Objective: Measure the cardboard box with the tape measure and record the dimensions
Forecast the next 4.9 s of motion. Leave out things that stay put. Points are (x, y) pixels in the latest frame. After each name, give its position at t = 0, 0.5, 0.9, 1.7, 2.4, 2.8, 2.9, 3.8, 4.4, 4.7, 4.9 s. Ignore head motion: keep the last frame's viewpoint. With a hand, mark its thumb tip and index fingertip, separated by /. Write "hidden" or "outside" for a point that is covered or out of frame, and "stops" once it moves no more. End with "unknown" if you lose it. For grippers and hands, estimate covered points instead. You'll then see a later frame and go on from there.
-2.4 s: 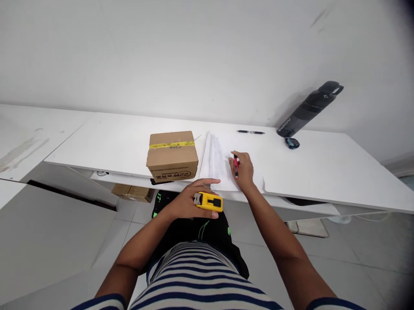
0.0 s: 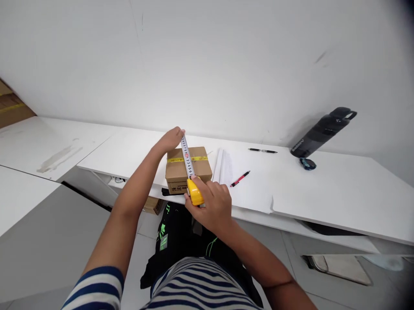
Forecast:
yellow tape measure: (195, 191) (192, 182) (209, 165) (181, 148) (206, 155) (222, 159) (221, 157) (221, 157) (221, 156) (218, 155) (207, 154)
left hand: (185, 133)/(182, 140) (190, 145)/(185, 150) (201, 171)/(199, 156) (178, 173)/(166, 152) (178, 164)/(172, 153) stops
right hand: (187, 193)/(191, 176) (184, 186)/(188, 170) (204, 175)/(212, 156) (182, 149)/(174, 139) (207, 158)/(199, 149) (225, 163)/(216, 151) (224, 162)/(215, 151) (225, 162)/(217, 150) (223, 164)/(217, 148) (219, 162)/(211, 145) (207, 160)/(201, 144)

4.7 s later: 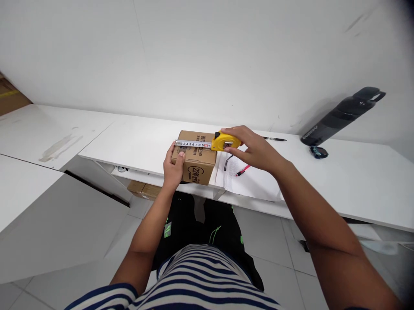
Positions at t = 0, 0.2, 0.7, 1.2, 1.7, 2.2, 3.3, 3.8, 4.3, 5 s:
yellow tape measure: (225, 141) (213, 140) (182, 137) (214, 201) (227, 196) (226, 197) (227, 197) (227, 197) (227, 198) (216, 202)
red pen: (245, 169) (245, 169) (245, 169) (245, 169) (240, 156) (258, 168) (259, 168) (259, 168) (260, 167) (235, 166)
left hand: (182, 151)/(175, 141) (182, 151)/(175, 141) (180, 151)/(168, 138) (222, 213)/(228, 192) (228, 204)/(233, 187) (227, 205)/(234, 187) (227, 206)/(234, 187) (227, 206)/(235, 187) (227, 206)/(234, 188) (226, 226)/(229, 183)
right hand: (227, 149)/(218, 131) (214, 147)/(207, 129) (185, 142)/(176, 127) (231, 214)/(221, 190) (250, 159)/(246, 157) (240, 162)/(242, 173) (241, 164)/(243, 174) (242, 164)/(242, 174) (242, 165)/(243, 174) (236, 170)/(237, 154)

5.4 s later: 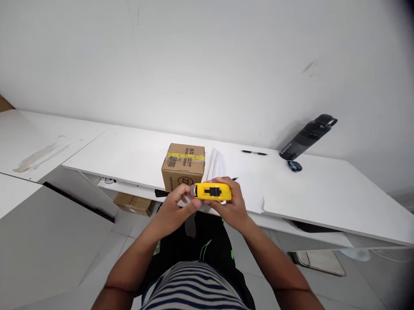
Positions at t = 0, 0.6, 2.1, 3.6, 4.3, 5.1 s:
small cardboard box with yellow tape: (184, 166) (184, 166) (184, 166) (178, 173) (179, 170) (179, 170)
yellow tape measure: (212, 191) (233, 153) (178, 184) (175, 152) (182, 159) (211, 162)
left hand: (201, 201)/(195, 194) (157, 149)/(152, 159) (193, 138)/(187, 142) (162, 173)/(154, 157) (164, 165)/(158, 155) (162, 159)/(162, 158)
right hand: (204, 201)/(212, 181) (227, 161)/(232, 143) (170, 186)/(171, 171) (173, 155)/(173, 137) (181, 162)/(175, 150) (209, 167)/(204, 153)

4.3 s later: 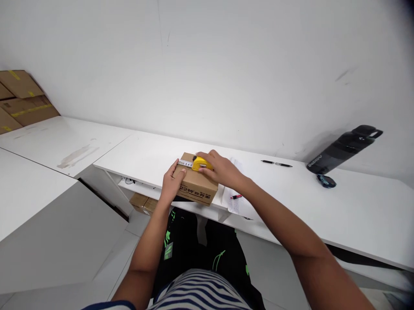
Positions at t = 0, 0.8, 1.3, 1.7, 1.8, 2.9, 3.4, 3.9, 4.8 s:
yellow tape measure: (202, 164) (232, 169) (233, 169) (231, 167) (225, 164) (233, 230) (231, 220) stops
red pen: (239, 195) (239, 195) (239, 195) (239, 195) (239, 195) (244, 189) (264, 190) stops
left hand: (184, 168)/(179, 159) (183, 163)/(183, 162) (183, 159)/(180, 161) (183, 159)/(179, 159) (184, 159)/(179, 158) (239, 240)/(237, 230) (238, 228)/(233, 220) stops
right hand: (202, 167)/(197, 156) (231, 174)/(225, 160) (231, 175)/(227, 160) (230, 171)/(227, 155) (222, 170)/(220, 151) (256, 189)/(249, 182) (253, 179)/(245, 188) (245, 184)/(249, 195) (247, 184)/(249, 195)

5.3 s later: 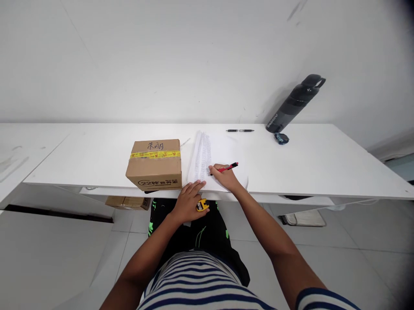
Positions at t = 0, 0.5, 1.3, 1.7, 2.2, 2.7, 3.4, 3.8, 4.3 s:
yellow tape measure: (202, 205) (202, 205) (175, 213) (178, 208) (213, 149) (192, 152) (149, 217) (154, 185) (154, 188)
red pen: (224, 169) (226, 167) (208, 170) stops
left hand: (208, 210)/(202, 203) (208, 211)/(203, 203) (181, 249)/(181, 203) (158, 209)/(159, 211) (109, 158)/(105, 170) (134, 159)/(136, 166) (149, 133)/(146, 137) (159, 144)/(150, 147) (158, 146)/(150, 149)
right hand: (210, 166)/(213, 176) (211, 166)/(213, 175) (193, 221)/(179, 191) (178, 215)/(179, 194) (212, 158)/(215, 142) (191, 160)/(194, 145) (133, 239)/(137, 213) (138, 199)/(145, 177) (140, 202)/(146, 178)

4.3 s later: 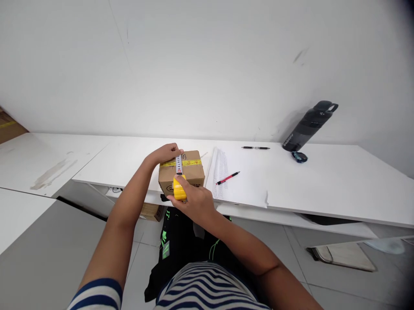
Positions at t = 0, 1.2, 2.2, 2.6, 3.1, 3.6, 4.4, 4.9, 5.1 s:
yellow tape measure: (180, 187) (201, 168) (165, 155) (164, 156) (180, 157) (210, 159) (213, 161) stops
left hand: (184, 153)/(177, 156) (195, 176)/(189, 163) unknown
right hand: (169, 195)/(175, 176) (204, 176)/(212, 160) (160, 159)/(172, 150) (158, 164)/(165, 150) (174, 166)/(176, 155) (206, 168)/(205, 156) (210, 170)/(210, 156) stops

